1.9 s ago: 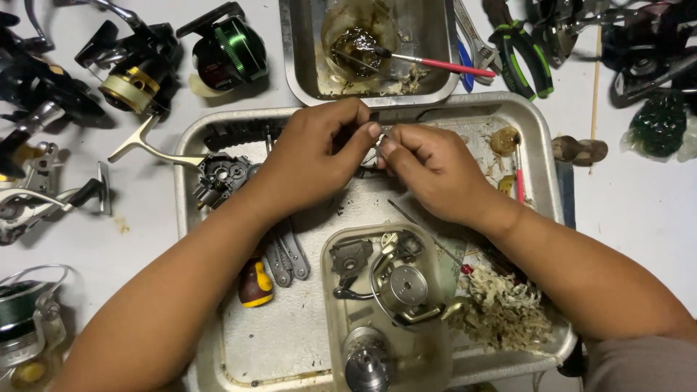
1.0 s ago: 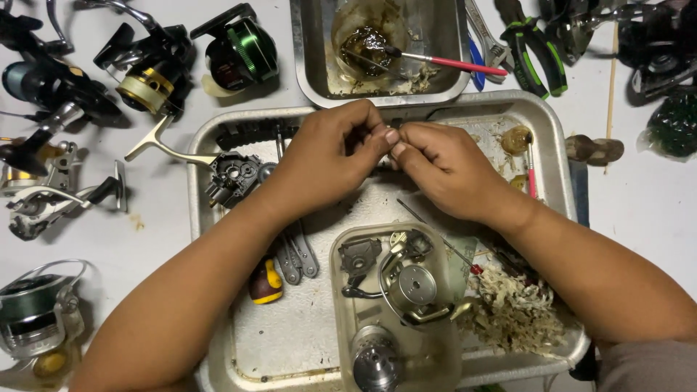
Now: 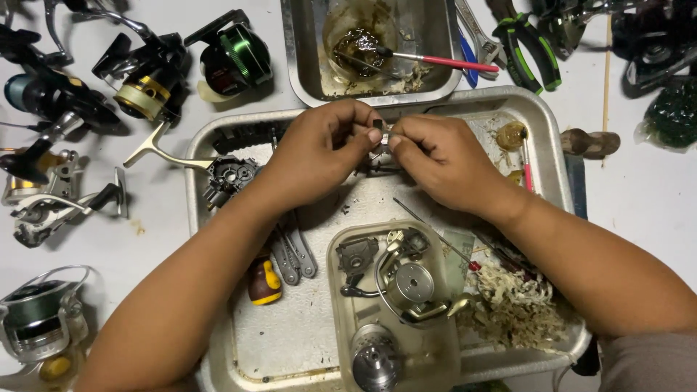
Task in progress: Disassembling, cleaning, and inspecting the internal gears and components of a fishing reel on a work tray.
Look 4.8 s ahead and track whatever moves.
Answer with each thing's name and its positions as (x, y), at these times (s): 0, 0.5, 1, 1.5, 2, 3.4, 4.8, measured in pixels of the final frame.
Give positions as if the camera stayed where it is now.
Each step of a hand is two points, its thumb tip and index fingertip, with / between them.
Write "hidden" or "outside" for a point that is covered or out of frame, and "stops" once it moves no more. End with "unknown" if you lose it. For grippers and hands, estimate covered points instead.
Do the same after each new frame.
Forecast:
small dark metal reel part: (382, 132) (382, 133) (381, 127) (386, 128) (384, 116) (382, 115) (386, 125)
left hand: (374, 135)/(381, 134) (372, 133)/(383, 132) (367, 116)/(374, 114) (372, 126)/(375, 126) (370, 116)/(370, 115) (371, 116)/(374, 118) (376, 129)/(377, 141)
right hand: (394, 137)/(401, 160) (388, 139)/(398, 160) (379, 138)/(385, 143) (400, 117)/(396, 139) (400, 117)/(395, 106) (389, 129)/(385, 112) (390, 136)/(397, 164)

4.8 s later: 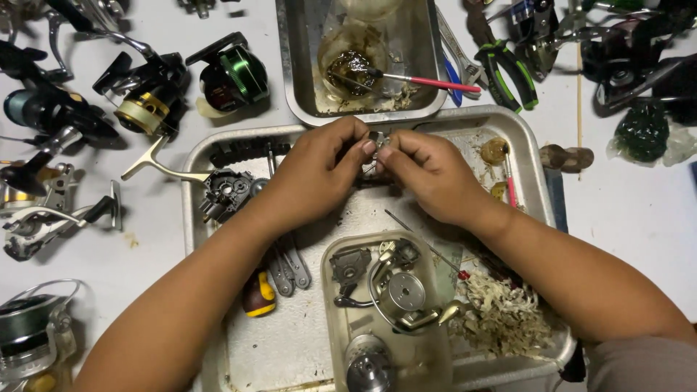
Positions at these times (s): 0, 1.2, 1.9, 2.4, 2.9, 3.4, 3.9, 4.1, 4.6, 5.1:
left hand: (367, 144)/(369, 155) (365, 140)/(373, 136) (371, 150)/(372, 154) (370, 147)/(367, 151) (369, 149)/(368, 156) (372, 152)/(370, 157) (373, 154)/(371, 157) (372, 148)/(367, 156) (371, 145)/(370, 145) (371, 148)/(370, 156)
right hand: (381, 150)/(388, 177) (386, 141)/(390, 166) (392, 130)/(387, 151) (388, 140)/(394, 162) (385, 146)/(396, 169) (385, 149)/(394, 170) (391, 144)/(396, 167) (386, 151)/(389, 166) (384, 146)/(388, 158) (388, 151)/(397, 177)

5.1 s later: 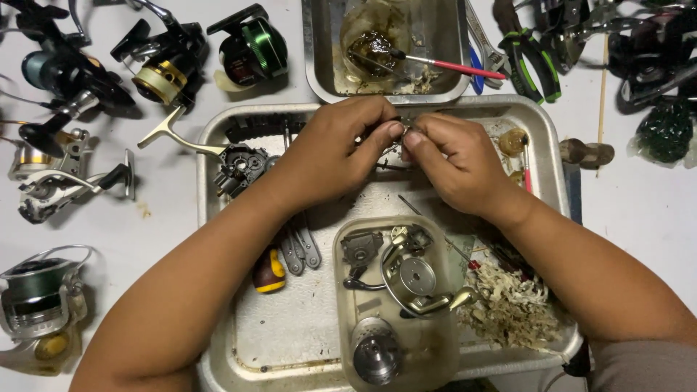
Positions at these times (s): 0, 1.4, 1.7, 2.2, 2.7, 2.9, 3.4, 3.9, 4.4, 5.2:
left hand: (395, 127)/(393, 135) (390, 134)/(379, 138) (396, 137)/(383, 141) (398, 144)/(389, 144) (397, 128)/(386, 136) (399, 128)/(395, 135) (385, 126)/(387, 125) (388, 116)/(378, 132) (390, 121)/(382, 135) (396, 131)/(379, 147)
right hand: (411, 132)/(417, 159) (407, 127)/(415, 147) (411, 129)/(408, 141) (414, 125)/(414, 142) (399, 135)/(401, 137) (405, 130)/(410, 140) (405, 125)/(404, 135) (399, 132)/(406, 147) (400, 136)/(417, 161) (400, 143)/(419, 165)

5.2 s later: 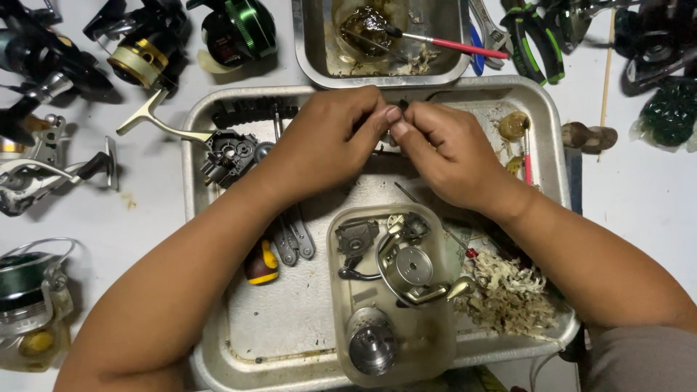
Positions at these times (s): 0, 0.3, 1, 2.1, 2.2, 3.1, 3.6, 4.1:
small dark metal reel part: (399, 110) (396, 108) (397, 108) (401, 111) (406, 117) (313, 145) stops
left hand: (391, 114)/(374, 132) (391, 108)/(376, 122) (396, 124)/(402, 111) (390, 114)/(384, 112) (397, 121)/(390, 119) (315, 81)/(336, 62) (193, 107)/(215, 18) (65, 119)/(63, 94)
right hand: (396, 127)/(416, 150) (400, 117)/(400, 92) (403, 116)/(404, 98) (456, 145)/(446, 86) (438, 141)/(441, 81) (422, 231)/(431, 222) (415, 186)/(403, 146) (236, 182)/(181, 143)

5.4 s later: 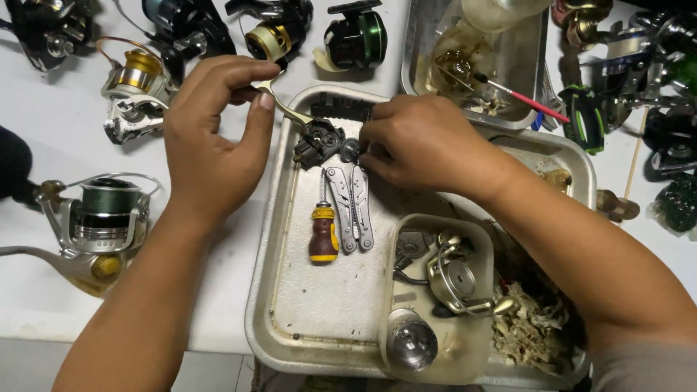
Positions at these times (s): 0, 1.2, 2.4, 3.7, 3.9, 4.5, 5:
round silver drive gear: (350, 150) (440, 160) (442, 146) (459, 157) (461, 158) (464, 146) (377, 104)
left hand: (265, 93)/(275, 74) (460, 185)/(471, 137) (465, 173)/(463, 134) (461, 159)/(477, 151) (461, 163)/(476, 151) (465, 160)/(470, 137) (382, 126)/(374, 90)
right hand: (365, 160)/(375, 149) (457, 162)/(449, 164) (547, 162)/(555, 106) (487, 167)/(495, 152) (492, 166)/(496, 156) (491, 157)/(496, 155) (399, 105)/(395, 98)

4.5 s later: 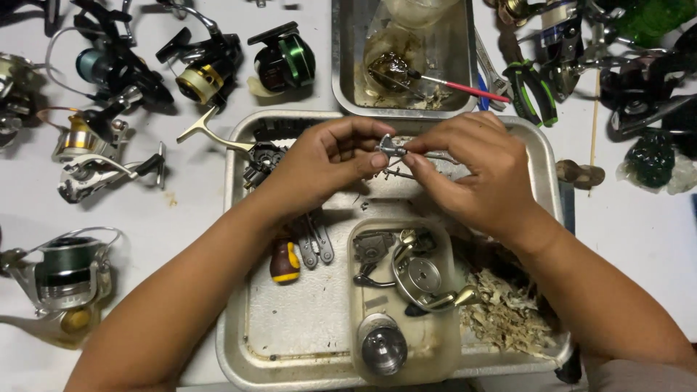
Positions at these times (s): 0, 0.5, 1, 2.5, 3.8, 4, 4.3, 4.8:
open reel body with gold foot: (264, 163) (264, 164) (264, 165) (284, 162) (428, 125) (425, 130) stops
round silver drive gear: (389, 147) (277, 129) (299, 134) hidden (291, 143) stops
left hand: (385, 162)/(392, 137) (287, 147)/(276, 113) (227, 135)/(208, 98) (188, 95)/(155, 54) (430, 151)/(412, 52) (425, 150)/(412, 66) (422, 153)/(415, 79) (418, 146)/(420, 99)
right hand: (405, 155)/(411, 152) (294, 125)/(289, 119) (317, 128)/(308, 127) (304, 144)/(284, 126) (461, 127)/(450, 111) (458, 128)/(446, 116) (457, 130)/(446, 118) (449, 139)/(441, 123)

